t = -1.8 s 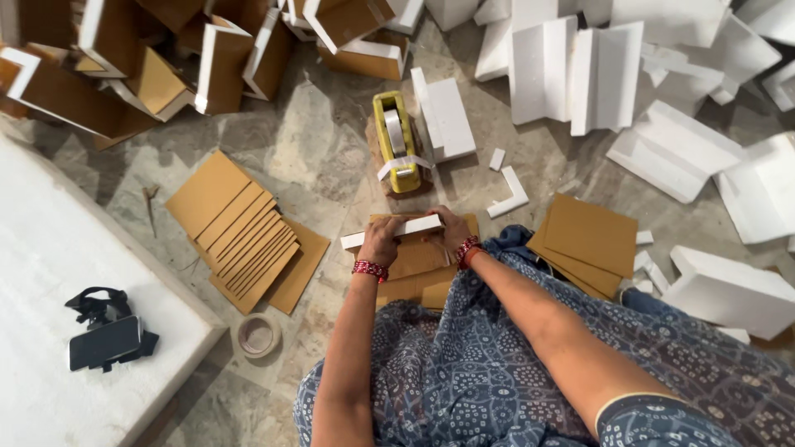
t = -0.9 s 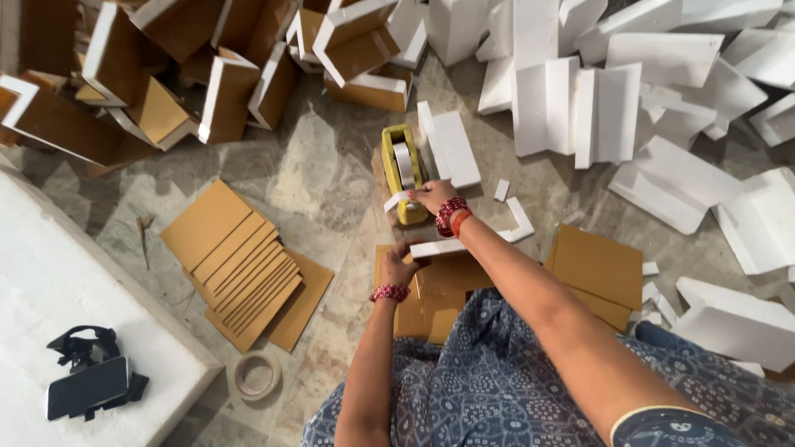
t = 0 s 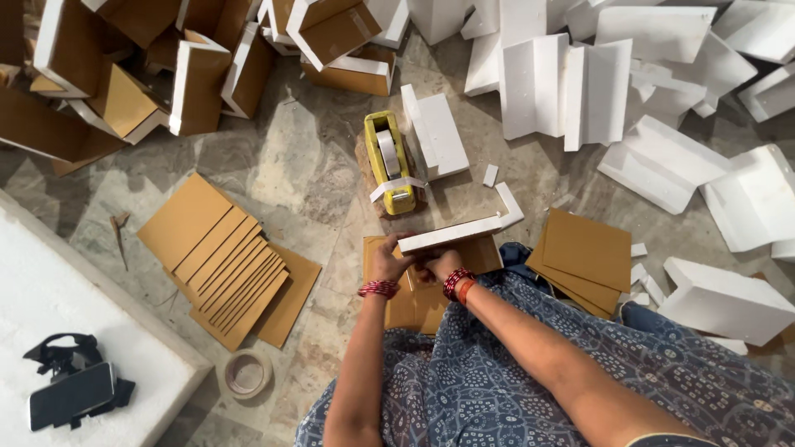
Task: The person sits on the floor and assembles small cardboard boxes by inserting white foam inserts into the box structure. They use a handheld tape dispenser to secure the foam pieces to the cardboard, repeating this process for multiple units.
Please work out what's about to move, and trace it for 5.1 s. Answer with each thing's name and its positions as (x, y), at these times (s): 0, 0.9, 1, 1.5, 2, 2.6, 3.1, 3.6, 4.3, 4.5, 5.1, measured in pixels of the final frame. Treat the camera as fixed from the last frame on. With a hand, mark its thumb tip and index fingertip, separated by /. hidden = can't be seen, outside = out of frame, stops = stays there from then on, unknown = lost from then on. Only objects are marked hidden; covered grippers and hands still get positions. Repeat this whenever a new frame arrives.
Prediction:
L-shaped foam piece covered with cardboard: (455, 245) (441, 258) (442, 258) (451, 261) (499, 336) hidden hidden hidden hidden hidden hidden
white L-shaped foam insert: (435, 133) (435, 133) (435, 133) (435, 133) (435, 133) (436, 117) (485, 205) (471, 229) (453, 233) (425, 289) (408, 276)
large creased brown cardboard sheet: hidden hidden hidden hidden (414, 277) (414, 277) (414, 277) (414, 277) (406, 273) (404, 244) (405, 239)
left hand: (413, 255)/(409, 236) (411, 256)/(410, 251) (405, 251)/(403, 246) (427, 257)/(416, 244) (376, 294)/(367, 279) (398, 288)/(381, 254) (407, 281)/(391, 256) (417, 295)/(414, 252) (384, 240)/(378, 228) (378, 238)/(375, 226) (387, 242)/(388, 237)
right hand: (422, 262)/(417, 257) (400, 232)/(413, 227) (407, 235)/(420, 229) (434, 223)/(442, 217) (445, 199)/(435, 189) (430, 162)/(445, 126) (502, 219)/(504, 203) (499, 241)/(509, 206) (487, 216)/(485, 197) (455, 257)/(440, 253) (429, 256)/(421, 225)

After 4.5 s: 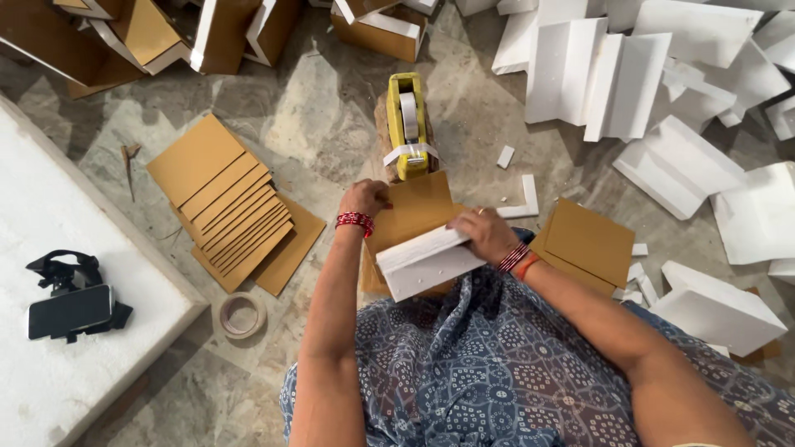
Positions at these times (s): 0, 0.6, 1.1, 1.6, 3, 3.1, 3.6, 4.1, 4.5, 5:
white L-shaped foam insert: (430, 260) (413, 246) (426, 238) (418, 233) (416, 225) (415, 221) (405, 216) stops
large creased brown cardboard sheet: (412, 214) (415, 209) (421, 206) (415, 206) (411, 196) hidden hidden hidden hidden hidden
small brown cardboard sheet: (590, 242) (590, 242) (590, 242) (590, 242) (526, 234) (462, 254) (417, 244) (427, 236) (422, 238) (420, 234)
left hand: (388, 203)/(387, 191) (398, 209)/(399, 204) (404, 239)/(396, 217) (405, 231)/(396, 207) (403, 225)/(394, 202) (402, 221)/(395, 200) (406, 246)/(396, 210) (388, 224)/(392, 210) (395, 234)/(395, 211) (395, 222)/(396, 201)
right hand: (465, 232)/(451, 225) (438, 228)/(436, 195) (446, 226)/(435, 177) (434, 217)/(438, 197) (545, 224)/(546, 208) (487, 235)/(480, 230) (421, 221)/(420, 218) (454, 210)/(464, 174) (436, 228)/(451, 189) (439, 208)/(428, 197)

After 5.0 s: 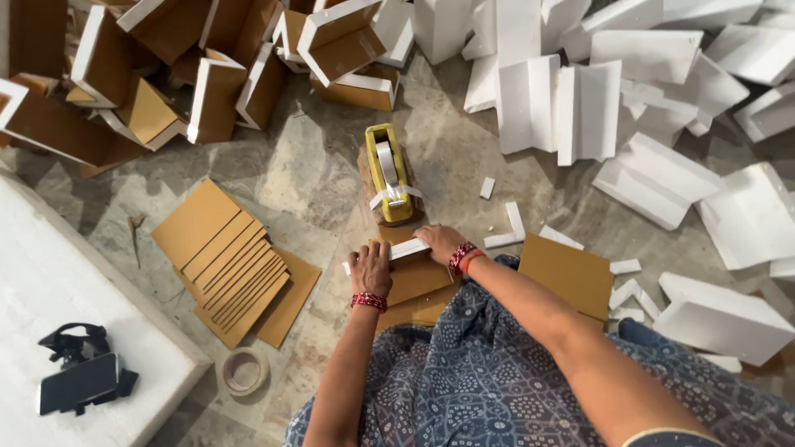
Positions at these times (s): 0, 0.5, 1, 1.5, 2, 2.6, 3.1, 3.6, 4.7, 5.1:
white L-shaped foam insert: (397, 251) (386, 253) (385, 254) (392, 258) (387, 258) (388, 261) (394, 258) (395, 255) (439, 238) (436, 242)
small brown cardboard sheet: (411, 274) (405, 276) (408, 279) (409, 282) (413, 279) (411, 281) (415, 284) (414, 281) (440, 265) (434, 270)
left hand: (387, 266)/(385, 245) (406, 259)/(402, 244) (401, 257)/(402, 240) (399, 264)/(401, 247) (404, 266)/(402, 245) (407, 263)/(402, 246) (409, 263)/(402, 249) (405, 263)/(404, 244) (401, 251)/(391, 238) (408, 256)/(398, 242)
right hand: (430, 246)/(417, 237) (414, 201)/(417, 199) (422, 257)/(428, 265) (424, 261)/(438, 255) (410, 213)/(408, 220) (424, 241)/(430, 243) (417, 258)/(410, 228) (415, 268)/(419, 228) (478, 236)/(475, 224) (398, 192)/(408, 197)

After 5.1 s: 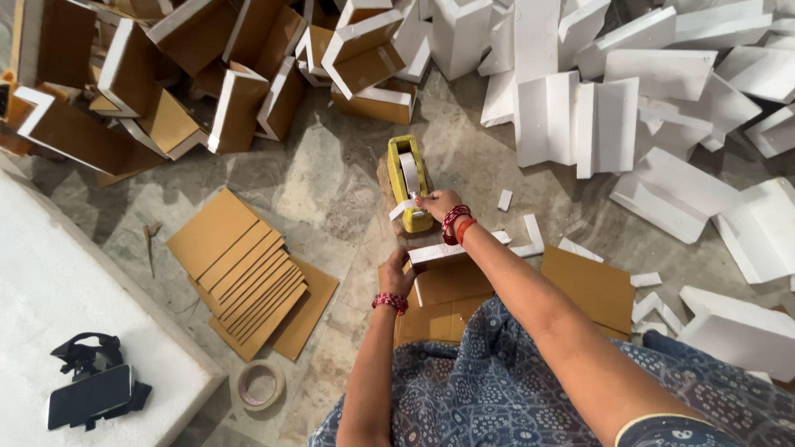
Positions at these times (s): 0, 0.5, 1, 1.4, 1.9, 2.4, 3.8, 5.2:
white L-shaped foam insert: (453, 251) (473, 249) (465, 250) (467, 251) (470, 249) (451, 255) (398, 266) (397, 272)
small brown cardboard sheet: (452, 279) (482, 275) (479, 275) (463, 283) (459, 281) (453, 286) (425, 286) (433, 293)
left hand: (425, 264)/(416, 250) (434, 266)/(433, 249) (431, 270)/(428, 251) (437, 271)/(425, 264) (430, 270)/(419, 261) (423, 266)/(423, 250) (423, 266)/(428, 249) (435, 274)/(423, 260)
right hand: (415, 200)/(425, 206) (444, 283)/(444, 287) (442, 278)/(438, 274) (434, 231)/(436, 233) (422, 247)/(435, 245) (440, 244)/(446, 241) (412, 198)/(420, 201) (428, 226)/(430, 232)

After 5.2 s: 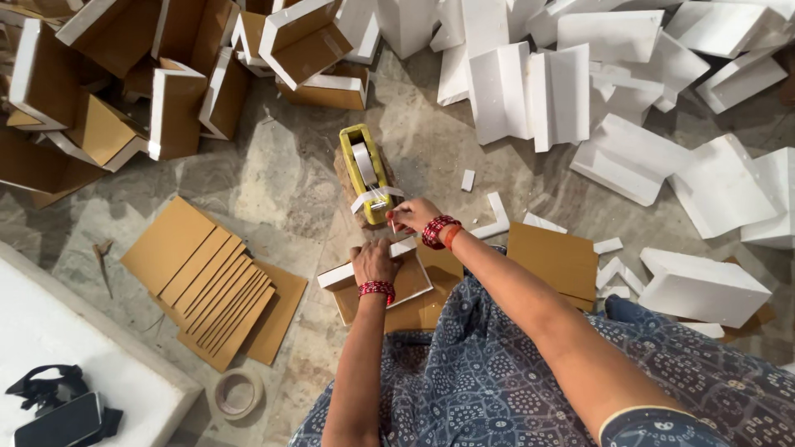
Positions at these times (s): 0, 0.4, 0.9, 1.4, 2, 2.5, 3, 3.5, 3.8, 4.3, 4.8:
white L-shaped foam insert: (363, 266) (364, 269) (364, 270) (377, 250) (421, 239) (421, 236) (434, 237) (433, 239) (435, 244) (435, 232) (421, 240)
small brown cardboard sheet: (400, 282) (399, 286) (397, 283) (391, 277) (431, 266) (419, 268) (449, 262) (430, 272) (428, 275) (427, 265) (436, 264)
left hand: (401, 263)/(387, 250) (400, 261)/(387, 245) (398, 257)/(381, 244) (365, 264)/(360, 250) (396, 260)/(382, 238) (397, 257)/(390, 239) (396, 261)/(395, 240) (396, 256)/(391, 245) (406, 262)/(392, 253) (397, 253)/(382, 236) (406, 257)/(392, 247)
right hand: (389, 216)/(392, 222) (393, 237)/(398, 233) (413, 242)/(411, 227) (413, 241)/(405, 228) (451, 202)/(446, 191) (390, 226)/(402, 231) (410, 266)/(405, 265) (419, 269)/(427, 268) (383, 217)/(387, 221) (401, 235)/(412, 236) (421, 241)/(418, 222)

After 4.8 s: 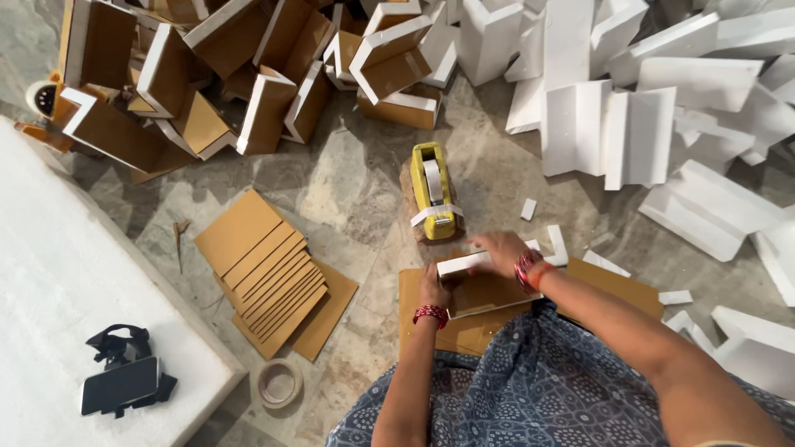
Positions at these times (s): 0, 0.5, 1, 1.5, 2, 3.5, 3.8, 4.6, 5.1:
white L-shaped foam insert: (475, 263) (356, 97) hidden hidden hidden hidden hidden hidden hidden
small brown cardboard sheet: (487, 291) (362, 111) hidden hidden hidden hidden hidden hidden hidden
white L-shaped foam insert: (638, 138) (638, 138) (638, 138) (650, 116) (640, 118) (441, 325) (432, 311) (453, 290) (456, 287)
large creased brown cardboard sheet: hidden (481, 294) (481, 294) (481, 294) (473, 289) (429, 276) (423, 275) (445, 263) (446, 261)
left hand: (456, 278)/(444, 266) (403, 344)/(402, 317) (428, 308)/(417, 283) (441, 289)/(421, 265) (441, 290)/(424, 270) (392, 278)/(395, 265) (398, 281)/(402, 275) (414, 287)/(413, 273) (415, 289)/(412, 272)
right hand: (475, 265)/(475, 245) (474, 201)/(466, 191) (620, 265)/(617, 235) (591, 174)/(633, 143) (663, 167)/(666, 142) (464, 303)/(450, 297) (447, 281)/(429, 264) (582, 297)/(577, 247) (578, 310)/(572, 252)

